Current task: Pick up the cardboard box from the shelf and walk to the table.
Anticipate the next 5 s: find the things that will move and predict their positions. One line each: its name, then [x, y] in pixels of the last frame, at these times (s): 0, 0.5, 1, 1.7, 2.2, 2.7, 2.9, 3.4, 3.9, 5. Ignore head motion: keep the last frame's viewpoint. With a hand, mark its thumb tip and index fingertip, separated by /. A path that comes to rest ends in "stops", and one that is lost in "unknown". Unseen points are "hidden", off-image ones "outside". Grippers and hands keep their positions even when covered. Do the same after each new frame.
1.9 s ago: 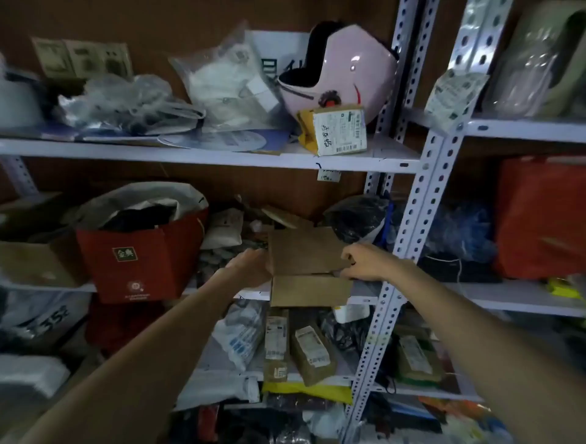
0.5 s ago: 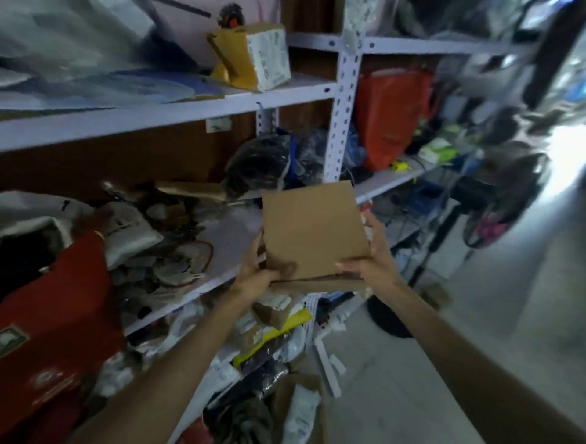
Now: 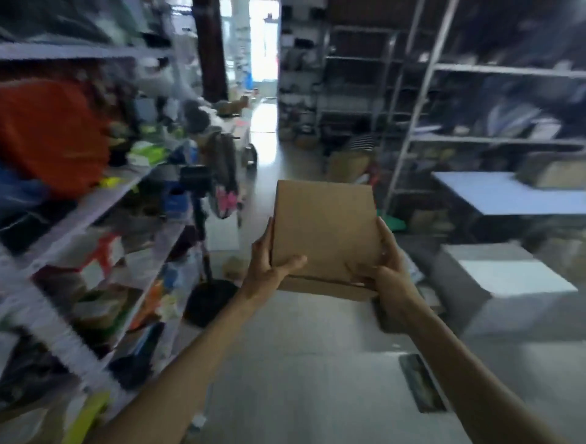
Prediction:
closed brown cardboard box: [327, 236] outside outside outside outside outside outside outside outside outside
left hand: [308, 260]/[289, 214] outside outside outside outside outside outside outside outside outside
right hand: [348, 270]/[371, 220] outside outside outside outside outside outside outside outside outside

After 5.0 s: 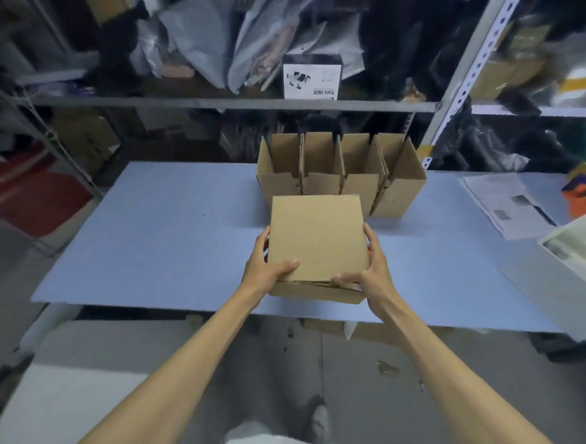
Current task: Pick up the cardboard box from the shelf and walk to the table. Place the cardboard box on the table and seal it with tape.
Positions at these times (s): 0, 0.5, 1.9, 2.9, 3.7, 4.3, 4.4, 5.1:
closed brown cardboard box: [318, 244] [298, 235] [273, 240] [268, 237] stops
orange and blue tape dispenser: [362, 263] [362, 263] [362, 263] [358, 265] [339, 241] [327, 244] [328, 242] [335, 247]
left hand: [300, 258]/[273, 227] [284, 252]/[262, 227] [296, 216]/[289, 211] [304, 249]/[295, 224] [305, 228]/[310, 224] [298, 227]/[300, 229] [299, 227]/[299, 230] [287, 233]/[290, 234]
right hand: [332, 285]/[357, 226] [313, 267]/[332, 223] [304, 233]/[307, 237] [357, 275]/[355, 258] [334, 249]/[342, 238] [323, 247]/[327, 228] [322, 245]/[327, 226] [331, 248]/[336, 234]

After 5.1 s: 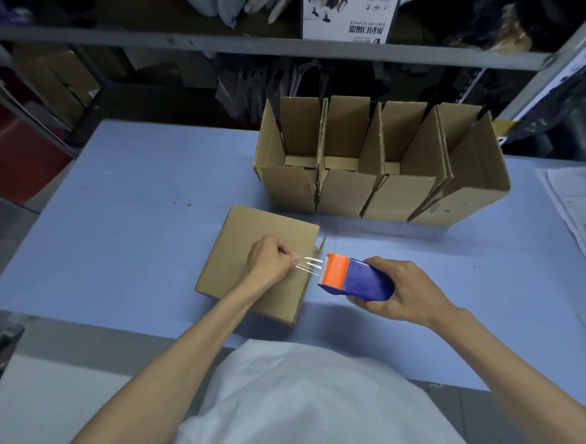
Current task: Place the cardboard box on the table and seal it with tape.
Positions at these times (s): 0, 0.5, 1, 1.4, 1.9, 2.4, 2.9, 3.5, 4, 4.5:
orange and blue tape dispenser: [357, 278] [361, 299] [354, 304] [351, 298] [355, 280] [370, 269] [376, 265] [371, 264] [357, 261] [382, 261]
left hand: [292, 258]/[295, 263] [275, 267]/[274, 275] [291, 276]/[277, 277] [289, 279]/[273, 253] [309, 271]/[314, 263] [313, 280]/[326, 276] [334, 238]/[342, 248] [329, 246]/[331, 248] [309, 252]/[314, 253] [292, 243]/[292, 244]
right hand: [354, 300]/[362, 275] [356, 320]/[360, 282] [348, 320]/[356, 291] [344, 314]/[353, 287] [348, 293]/[357, 271] [362, 284]/[369, 251] [368, 288]/[372, 242] [364, 287]/[369, 239] [350, 284]/[351, 238] [375, 281]/[377, 244]

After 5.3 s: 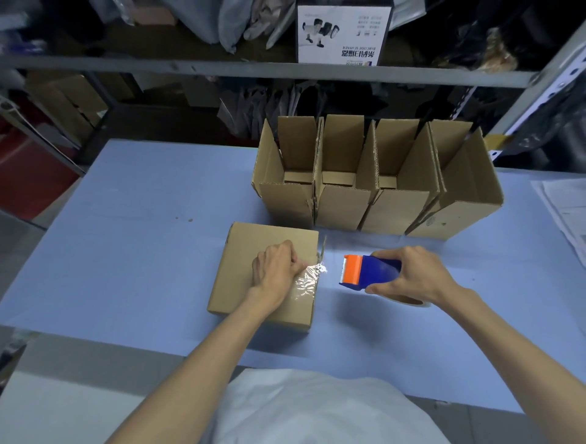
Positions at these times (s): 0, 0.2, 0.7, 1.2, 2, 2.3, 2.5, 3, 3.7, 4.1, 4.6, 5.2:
closed brown cardboard box: [266, 276] [265, 275] [272, 277] [272, 280] [275, 280] [298, 263] [291, 277] [293, 278] [295, 275] [297, 271] [295, 272] [283, 282]
orange and blue tape dispenser: [374, 274] [370, 273] [347, 271] [370, 270] [375, 277] [390, 284] stops
left hand: [302, 259]/[291, 255] [305, 261]/[286, 243] [306, 266]/[315, 264] [323, 273]/[330, 271] [325, 237]/[320, 229] [258, 242]/[253, 247] [286, 265]/[250, 254] [279, 262]/[257, 259] [295, 254]/[292, 246] [295, 248]/[293, 234] [296, 268]/[293, 234] [250, 259]/[251, 256]
right hand: [365, 287]/[372, 252] [363, 287]/[366, 251] [348, 277]/[356, 262] [359, 286]/[371, 264] [372, 289]/[377, 264] [329, 255]/[348, 237] [292, 277]/[334, 236] [296, 259]/[339, 239] [302, 250]/[306, 234] [303, 249]/[308, 230] [290, 264]/[306, 233] [298, 263]/[316, 212]

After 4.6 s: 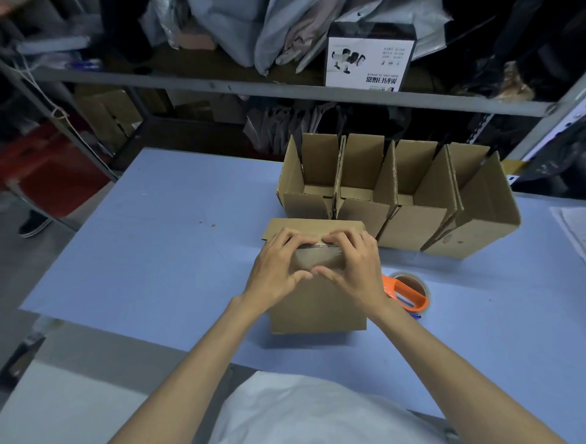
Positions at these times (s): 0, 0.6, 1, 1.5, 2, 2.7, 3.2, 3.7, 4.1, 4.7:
closed brown cardboard box: [315, 276] [304, 285] [298, 283] [305, 251] [301, 256] [288, 271] [295, 287] [293, 286] [283, 274] [282, 274]
orange and blue tape dispenser: [404, 294] [404, 294] [404, 294] [404, 294] [404, 294] [404, 294] [404, 294] [397, 284] [394, 277] [378, 285]
left hand: [315, 273]/[314, 240] [272, 262]/[273, 259] [257, 249]/[262, 257] [287, 239]/[259, 202] [305, 245]/[290, 197] [329, 239]/[327, 235] [334, 256]/[338, 245] [347, 297]/[323, 249] [337, 281]/[322, 238] [345, 263]/[346, 267]
right hand: [310, 269]/[327, 241] [319, 268]/[338, 220] [329, 305]/[332, 261] [334, 261]/[356, 213] [334, 284]/[347, 242] [329, 292]/[345, 289] [338, 276]/[337, 281] [387, 304]/[401, 287] [393, 301]/[397, 288] [371, 314]/[379, 279]

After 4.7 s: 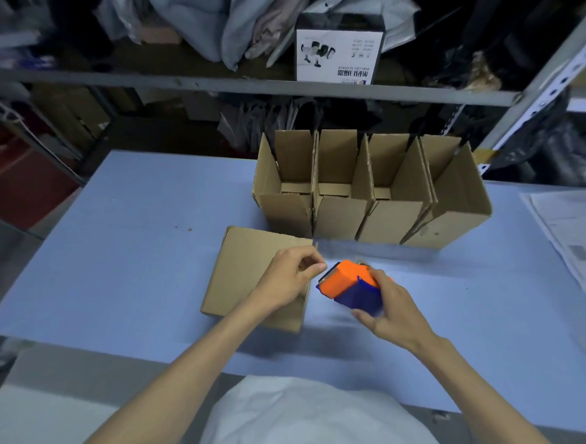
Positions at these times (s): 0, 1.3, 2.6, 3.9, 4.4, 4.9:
orange and blue tape dispenser: [353, 287] [360, 290] [352, 297] [360, 283] [357, 280] [356, 267]
left hand: [323, 263]/[324, 267] [285, 265]/[288, 271] [298, 288]/[279, 263] [301, 288]/[312, 289] [322, 256]/[330, 267] [323, 253]/[331, 254]
right hand: [352, 313]/[358, 276] [356, 313]/[368, 287] [345, 313]/[354, 283] [343, 294]/[362, 268] [343, 299]/[353, 258] [346, 283]/[354, 246]

